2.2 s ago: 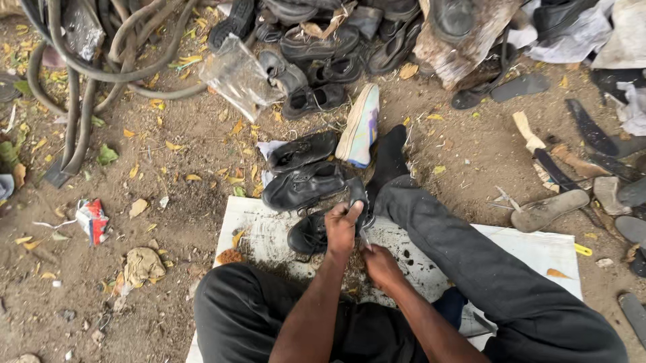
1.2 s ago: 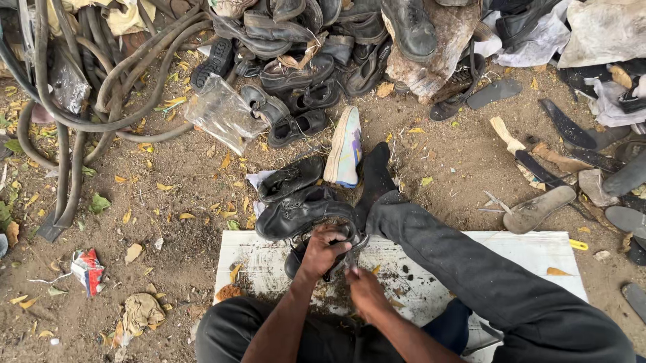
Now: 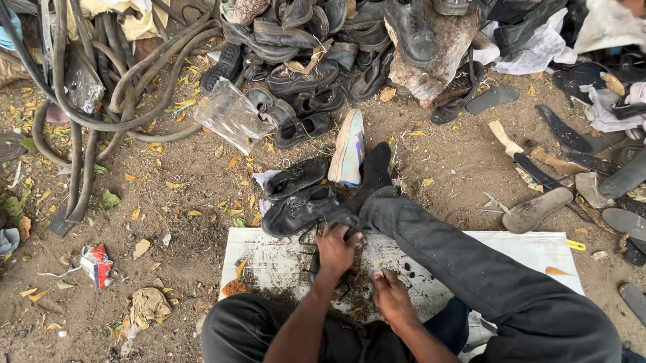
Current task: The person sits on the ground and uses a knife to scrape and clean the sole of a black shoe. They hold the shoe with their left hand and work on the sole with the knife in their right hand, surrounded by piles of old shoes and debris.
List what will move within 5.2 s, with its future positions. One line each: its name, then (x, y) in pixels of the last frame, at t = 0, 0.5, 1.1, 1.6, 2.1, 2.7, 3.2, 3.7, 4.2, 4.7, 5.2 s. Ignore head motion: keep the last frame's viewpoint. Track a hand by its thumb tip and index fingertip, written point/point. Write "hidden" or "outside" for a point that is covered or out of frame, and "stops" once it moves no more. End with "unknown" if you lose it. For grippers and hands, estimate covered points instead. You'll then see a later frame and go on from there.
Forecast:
knife with pink handle: (378, 274) (357, 257) (360, 299) (348, 298) (354, 285) (358, 312) (357, 324) (361, 317) (356, 300) (371, 278) (337, 239)
black lace-up shoe: (335, 247) (336, 263) (333, 270) (331, 260) (335, 245) (343, 256) (343, 250) (348, 248) (343, 249) (331, 254) (326, 270)
left hand: (356, 233)/(351, 231) (352, 240)/(348, 243) (339, 238)/(329, 244) (330, 233)/(328, 234) (351, 261)/(323, 231) (350, 253)/(334, 239) (333, 243)/(329, 249) (332, 247)/(331, 248) (316, 247)/(327, 248) (336, 246)/(322, 224) (326, 246)/(323, 241)
right hand: (377, 275)/(370, 279) (357, 260)/(359, 264) (360, 290)/(362, 294) (355, 320)/(354, 326) (354, 290)/(349, 292) (351, 312)/(352, 309) (346, 322)/(346, 325) (354, 322)/(350, 326) (347, 310)/(346, 313) (389, 309)/(382, 301) (356, 270)/(346, 243)

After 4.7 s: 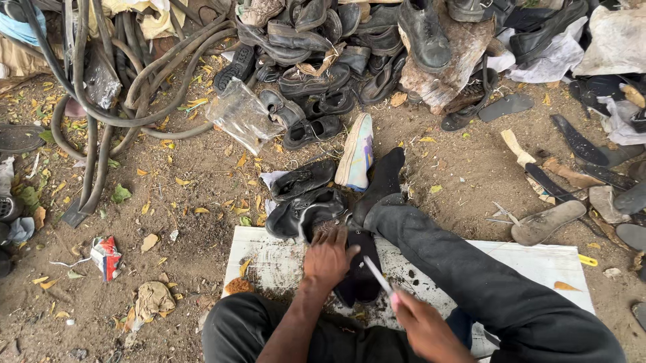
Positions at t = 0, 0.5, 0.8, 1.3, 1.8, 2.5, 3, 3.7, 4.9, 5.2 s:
knife with pink handle: (381, 279) (349, 238) (344, 240) (353, 257) (359, 276) (363, 317) (380, 263) (368, 273) (376, 255) (381, 256)
black lace-up shoe: (343, 252) (336, 268) (336, 267) (330, 275) (327, 284) (318, 322) (352, 279) (635, 162) hidden hidden
worn black leather shoe: (303, 179) (303, 179) (303, 179) (303, 179) (303, 179) (303, 179) (303, 179) (303, 179) (303, 179) (314, 170)
left hand: (348, 245)/(336, 223) (338, 244)/(334, 240) (340, 247)/(335, 244) (337, 250)/(330, 250) (333, 259)/(318, 254) (305, 291)/(292, 289) (366, 252)/(343, 222) (578, 237)/(570, 201) (283, 199)/(277, 190) (285, 186)/(285, 184)
right hand: (398, 311)/(391, 302) (367, 270)/(358, 243) (365, 272)/(357, 250) (373, 289)/(362, 264) (369, 296)/(360, 276) (387, 341)/(375, 321) (386, 281)/(384, 263) (379, 289)/(374, 272) (384, 277)/(384, 262) (390, 279)/(390, 262)

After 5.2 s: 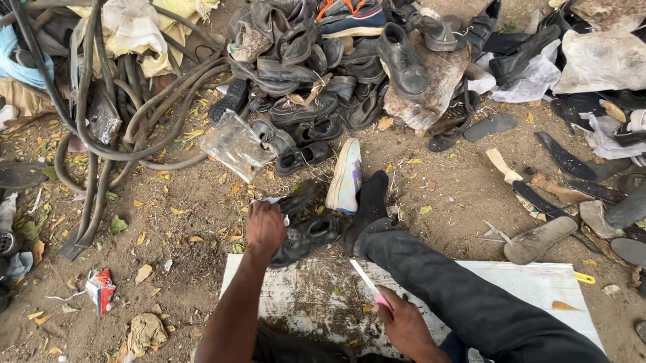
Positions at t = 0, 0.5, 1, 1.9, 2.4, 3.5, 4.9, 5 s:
knife with pink handle: (368, 282) (373, 281) (368, 292) (351, 305) (342, 299) (332, 289) (364, 324) (363, 316)
worn black leather shoe: (296, 200) (320, 284) (332, 270) (329, 269) (327, 265) (329, 266) (347, 273) (348, 274)
left hand: (273, 214)/(274, 212) (318, 319)/(314, 303) (338, 298)/(331, 284) (322, 294)/(325, 286) (321, 288)/(321, 282) (325, 285)/(320, 282) (365, 297)/(353, 301) (368, 297)/(355, 301)
right hand: (378, 306)/(379, 289) (375, 303)/(379, 285) (378, 313)/(378, 295) (354, 317)/(353, 292) (349, 319)/(347, 292) (337, 307)/(335, 294) (364, 331)/(363, 329) (365, 334)/(364, 334)

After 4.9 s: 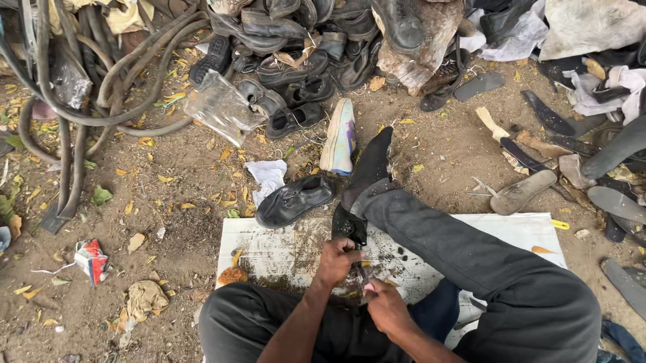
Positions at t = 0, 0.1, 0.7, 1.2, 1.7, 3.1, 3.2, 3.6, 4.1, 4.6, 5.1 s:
knife with pink handle: (364, 278) (362, 272) (371, 285) (370, 273) (385, 295) (368, 257) (365, 259) (357, 252) (356, 264) (368, 257) (361, 245)
worn black leather shoe: (348, 230) (350, 231) (361, 233) (368, 237) (371, 240) (328, 238) (325, 237) (325, 237) (329, 230) (336, 239) (339, 234)
left hand: (365, 253)/(353, 257) (368, 253)/(355, 257) (378, 240)/(371, 243) (368, 238)/(365, 236) (361, 263)/(374, 257) (359, 227)/(353, 222) (358, 229)/(354, 222) (353, 227)/(351, 225) (344, 218)/(338, 220) (349, 206)/(346, 213) (351, 222)/(351, 220)
right hand: (365, 284)/(363, 283) (365, 287)/(364, 288) (368, 286)/(369, 284) (370, 283)/(370, 274) (382, 301)/(379, 297) (369, 263)/(365, 259) (365, 260)/(363, 252) (358, 267)/(357, 270) (350, 277)/(350, 262) (370, 260)/(368, 257) (362, 257)/(360, 246)

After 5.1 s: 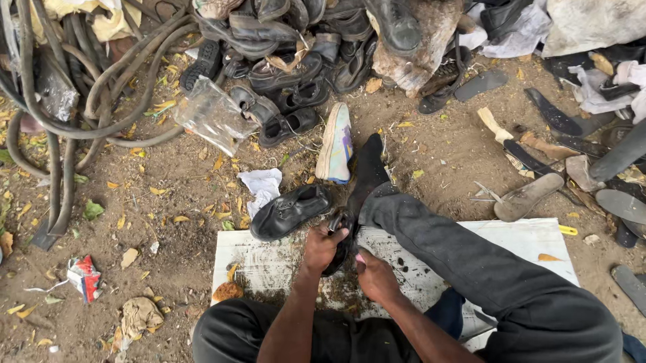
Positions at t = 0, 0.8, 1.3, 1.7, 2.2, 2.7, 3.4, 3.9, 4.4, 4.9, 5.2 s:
knife with pink handle: (357, 256) (353, 285) (344, 286) (338, 292) (363, 287) (372, 302) (367, 284) (364, 255) (345, 230) (360, 256) (339, 236)
worn black leather shoe: (335, 247) (333, 245) (337, 241) (337, 243) (349, 241) (358, 248) (357, 256) (341, 263) (337, 263) (338, 270) (334, 269)
left hand: (347, 234)/(347, 232) (329, 230)/(325, 228) (328, 223)/(328, 219) (329, 223)/(326, 219) (366, 254)/(338, 231) (372, 248)/(343, 231) (349, 246)/(344, 245) (315, 256)/(317, 216) (336, 247)/(326, 241) (338, 254)/(324, 239) (335, 257)/(324, 245)
right hand: (359, 269)/(357, 257) (351, 295)/(351, 278) (344, 295)/(342, 292) (336, 306)/(330, 299) (364, 296)/(358, 293) (373, 315)/(370, 322) (363, 302)/(361, 305) (370, 274)/(370, 250) (363, 256)/(358, 234) (366, 269)/(362, 248) (361, 264)/(355, 242)

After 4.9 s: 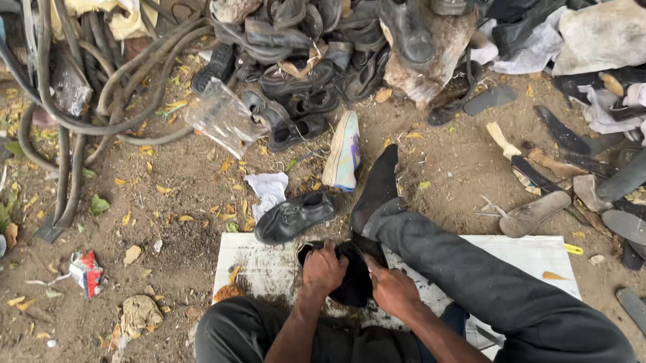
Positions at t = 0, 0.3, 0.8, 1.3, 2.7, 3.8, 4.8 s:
knife with pink handle: (365, 258) (345, 238) (359, 257) (358, 281) (371, 290) (369, 284) (344, 274)
worn black leather shoe: (343, 272) (339, 271) (342, 280) (331, 291) (338, 245) (326, 263) (292, 236)
left hand: (343, 256)/(330, 240) (341, 258)/(330, 246) (341, 268)/(328, 258) (332, 276)/(319, 265) (331, 240)/(312, 238) (332, 252)/(324, 243) (291, 243)/(283, 227)
right hand: (372, 271)/(368, 251) (366, 266)/(361, 244) (373, 281)/(365, 262) (371, 297)/(357, 274) (380, 304)/(375, 282) (379, 297)/(373, 278) (362, 302)/(358, 273)

